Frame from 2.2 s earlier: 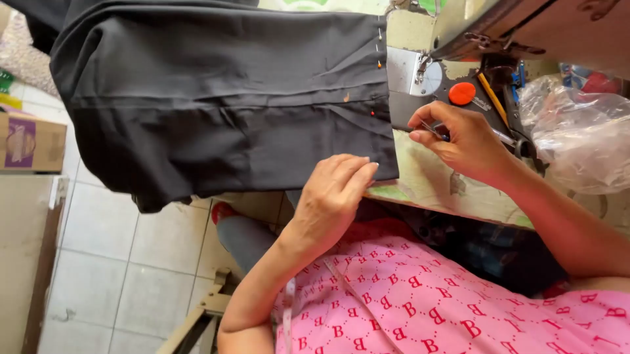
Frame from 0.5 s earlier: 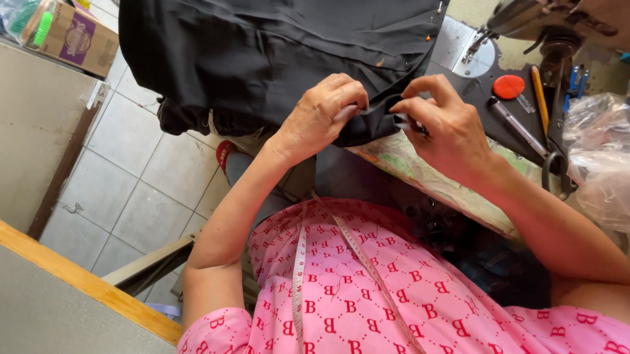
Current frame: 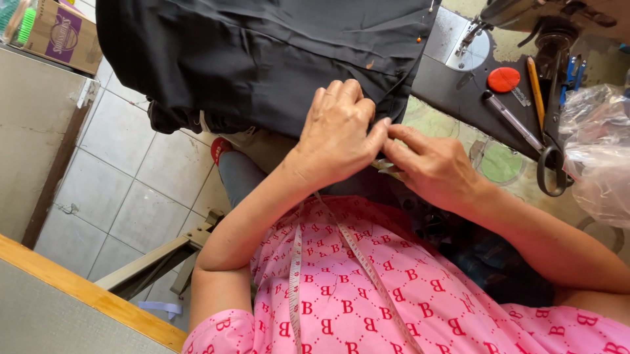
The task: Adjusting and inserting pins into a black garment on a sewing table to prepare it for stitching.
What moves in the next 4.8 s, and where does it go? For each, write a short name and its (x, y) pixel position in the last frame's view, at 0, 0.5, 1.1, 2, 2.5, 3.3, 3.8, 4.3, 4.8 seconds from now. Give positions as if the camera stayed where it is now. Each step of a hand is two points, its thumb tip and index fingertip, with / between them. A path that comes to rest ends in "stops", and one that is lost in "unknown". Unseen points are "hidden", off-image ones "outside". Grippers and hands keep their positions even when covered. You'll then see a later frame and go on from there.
black garment: (264, 59) (264, 61) (264, 77) (267, 85) stops
small blue-handled thread snips: (392, 169) (389, 169) (404, 118) (393, 120) (390, 121) (389, 123) (389, 123) (389, 120) (385, 126)
left hand: (388, 121)/(363, 124) (378, 110)/(371, 104) (364, 107)/(361, 94) (360, 118)/(362, 107) (359, 117)/(360, 109) (356, 116)/(358, 109) (358, 116)/(358, 108) (359, 117)/(358, 109) (353, 118)/(359, 111)
right hand: (389, 156)/(379, 140) (388, 158)/(376, 143) (376, 130)/(376, 116) (381, 120)/(381, 113) (378, 121)/(377, 114) (375, 123)/(375, 116) (378, 122)/(375, 116) (375, 124)/(377, 119) (372, 129)/(376, 119)

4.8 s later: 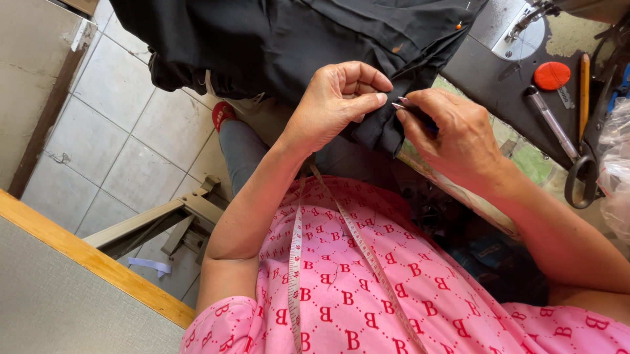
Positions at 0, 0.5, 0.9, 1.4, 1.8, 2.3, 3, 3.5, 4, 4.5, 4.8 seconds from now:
small blue-handled thread snips: (415, 111) (412, 112) (426, 139) (433, 110) (407, 111) (464, 95) (428, 97) (424, 99) (422, 101) (420, 103) (418, 105)
left hand: (382, 97)/(389, 91) (388, 99)/(390, 92) (386, 93)/(384, 87) (391, 100)/(390, 91) (387, 105)/(385, 93) (403, 92)/(406, 94) (394, 79)/(384, 63) (394, 81)/(386, 65) stops
right hand: (400, 113)/(407, 102) (400, 112)/(405, 107) (398, 129)/(403, 125) (396, 104)/(412, 108) (408, 97)/(418, 94) (423, 94)/(433, 77) (417, 95)/(420, 88) (412, 97)/(414, 87) (408, 99)/(414, 96) (405, 105)/(412, 96) (407, 105)/(413, 102)

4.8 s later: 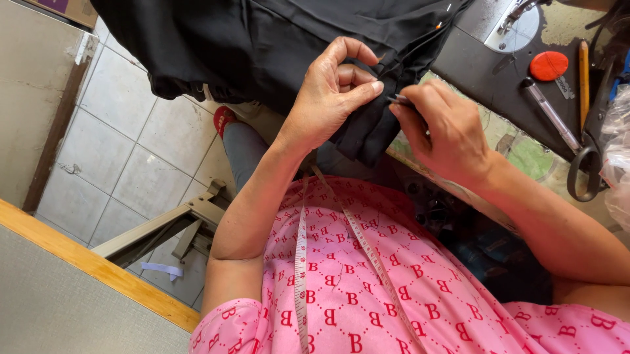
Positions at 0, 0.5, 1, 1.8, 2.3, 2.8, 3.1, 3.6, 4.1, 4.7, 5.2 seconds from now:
small blue-handled thread snips: (408, 104) (412, 99) (414, 104) (473, 81) (432, 106) (419, 117) (419, 108) (405, 90) (403, 94) stops
left hand: (380, 84)/(373, 66) (384, 89)/(378, 68) (383, 89)/(377, 69) (372, 97)/(407, 79) (385, 96)/(396, 72) (389, 94)/(390, 90) (381, 90)/(387, 80) (380, 85)/(383, 71) (383, 87)/(384, 75) stops
right hand: (396, 105)/(402, 101) (396, 96)/(408, 98) (395, 97)/(409, 99) (437, 69)/(447, 67) (403, 102)/(399, 83) (405, 104)/(395, 98) (397, 117)/(404, 102) (404, 94)/(412, 95) (402, 95)/(412, 98) (400, 98)/(407, 101) (397, 103)/(403, 95)

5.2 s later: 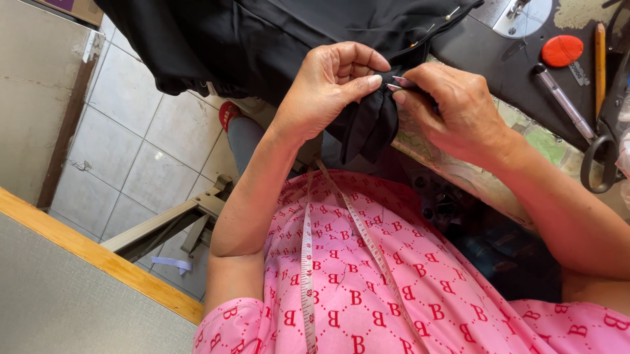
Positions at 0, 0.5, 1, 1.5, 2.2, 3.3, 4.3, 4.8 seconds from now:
right hand: (400, 94)/(406, 86) (396, 95)/(410, 101) (398, 97)/(408, 95) (406, 89)/(417, 90) (405, 87)/(409, 87) (409, 88)/(413, 89) (405, 95)/(411, 94) (403, 95)/(408, 99)

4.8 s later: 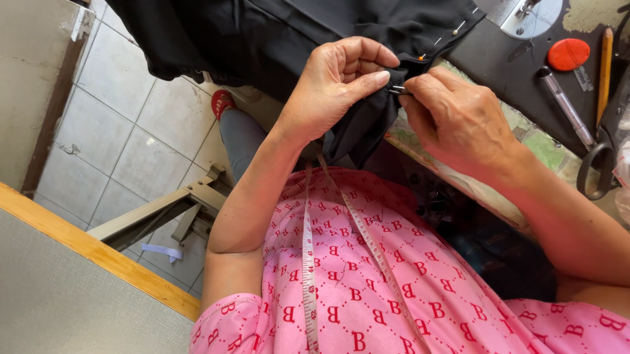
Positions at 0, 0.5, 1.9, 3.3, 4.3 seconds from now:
black garment: (283, 41) (283, 45) (290, 53) (313, 74) (312, 74)
small blue-handled thread snips: (406, 91) (402, 90) (462, 80) (451, 124) (442, 126)
left hand: (389, 75)/(395, 63) (386, 76)/(396, 64) (394, 83)/(393, 71) (383, 173)/(387, 168) (380, 165)/(386, 161)
right hand: (406, 94)/(411, 97) (401, 92)/(407, 94) (426, 64)/(458, 84) (422, 128)/(407, 115) (411, 131)/(416, 108)

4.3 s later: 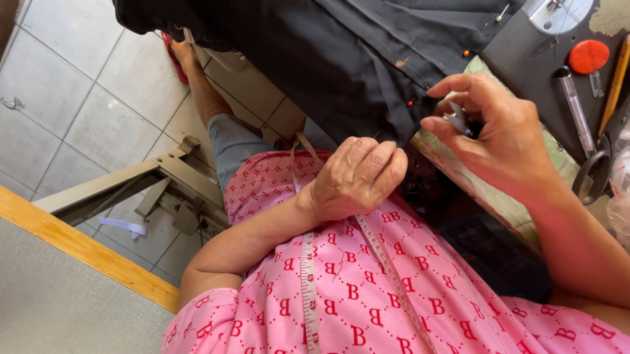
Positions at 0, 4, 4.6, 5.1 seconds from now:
black garment: (330, 44) outside outside outside
small blue-handled thread snips: (461, 120) outside (492, 33) (500, 43)
left hand: (395, 157)/(401, 152) (376, 39)/(375, 19) (425, 32)/(424, 8) (415, 22)/outside
right hand: (426, 122)/(435, 97) outside/(455, 2) (436, 31)/(459, 31) (447, 40)/(460, 33)

